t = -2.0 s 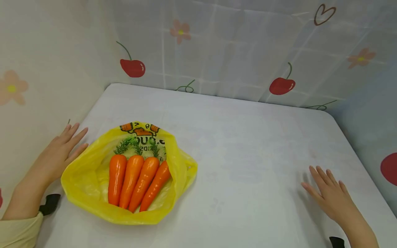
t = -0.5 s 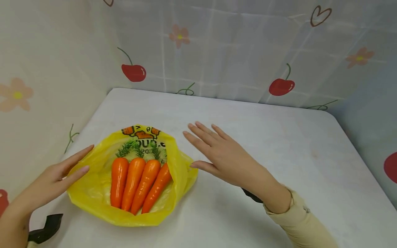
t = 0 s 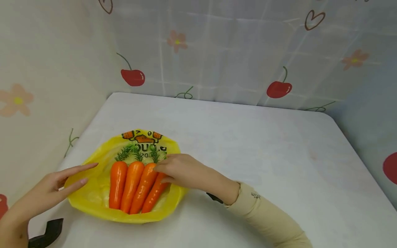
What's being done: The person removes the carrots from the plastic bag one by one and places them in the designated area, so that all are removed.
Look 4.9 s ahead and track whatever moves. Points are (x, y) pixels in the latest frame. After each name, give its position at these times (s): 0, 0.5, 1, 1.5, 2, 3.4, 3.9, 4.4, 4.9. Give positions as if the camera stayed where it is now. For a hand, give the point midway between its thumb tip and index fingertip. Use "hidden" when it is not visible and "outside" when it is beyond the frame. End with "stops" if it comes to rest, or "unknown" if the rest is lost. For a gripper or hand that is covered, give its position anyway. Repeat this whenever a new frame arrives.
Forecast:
orange toy carrot: (156, 191) (159, 187) (160, 186) (158, 186) (154, 183) (217, 145) (231, 156) (229, 159) (228, 158)
left hand: (94, 174) (90, 177) (87, 175) (85, 173) stops
right hand: (160, 179) (167, 174) (168, 176) (167, 177) (166, 175) (227, 149) (243, 159) (243, 159) (239, 157)

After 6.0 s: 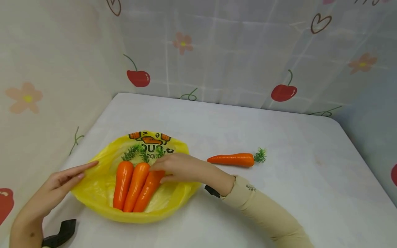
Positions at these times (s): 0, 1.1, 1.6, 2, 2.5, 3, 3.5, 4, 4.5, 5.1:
orange toy carrot: (149, 189) (155, 189) (155, 191) (152, 188) (141, 184) (136, 173) (173, 154) (221, 150) (234, 162) (234, 170)
right hand: (157, 177) (165, 181) (163, 183) (162, 181) (159, 173) (160, 165) (192, 152) (235, 153) (249, 165) (248, 171)

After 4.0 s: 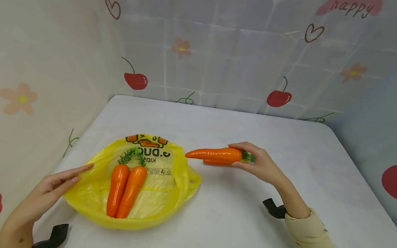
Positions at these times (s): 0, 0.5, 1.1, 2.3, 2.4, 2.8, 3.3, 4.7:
orange toy carrot: (218, 154) (230, 166) (231, 174) (231, 175) (231, 174) (231, 174) (230, 174) (232, 178)
right hand: (232, 157) (245, 169) (244, 175) (244, 175) (244, 175) (244, 174) (245, 173) (198, 166)

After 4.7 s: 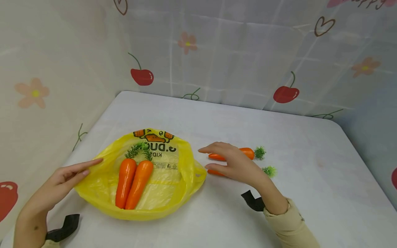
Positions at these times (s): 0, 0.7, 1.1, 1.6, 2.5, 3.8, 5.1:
orange toy carrot: (140, 183) (140, 183) (139, 183) (145, 186) (144, 185) (140, 157) (237, 134)
right hand: (204, 161) (157, 167) (147, 171) (152, 177) (157, 179) (163, 156) (249, 137)

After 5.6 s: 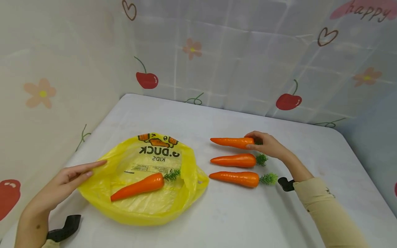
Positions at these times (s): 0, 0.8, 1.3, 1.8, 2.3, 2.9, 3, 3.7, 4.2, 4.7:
orange toy carrot: (236, 143) (235, 148) stops
right hand: (247, 142) (247, 147) (251, 148) (248, 147) (250, 143) (197, 151) (178, 162) (155, 180) (155, 183) (153, 179)

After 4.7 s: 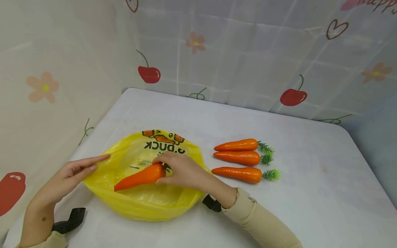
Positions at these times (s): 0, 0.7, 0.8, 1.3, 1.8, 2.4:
orange toy carrot: (143, 176) (173, 152) (185, 149) (239, 161) (249, 179) (244, 189)
right hand: (157, 174) (193, 153) (206, 151) (257, 165) (267, 183) (259, 192)

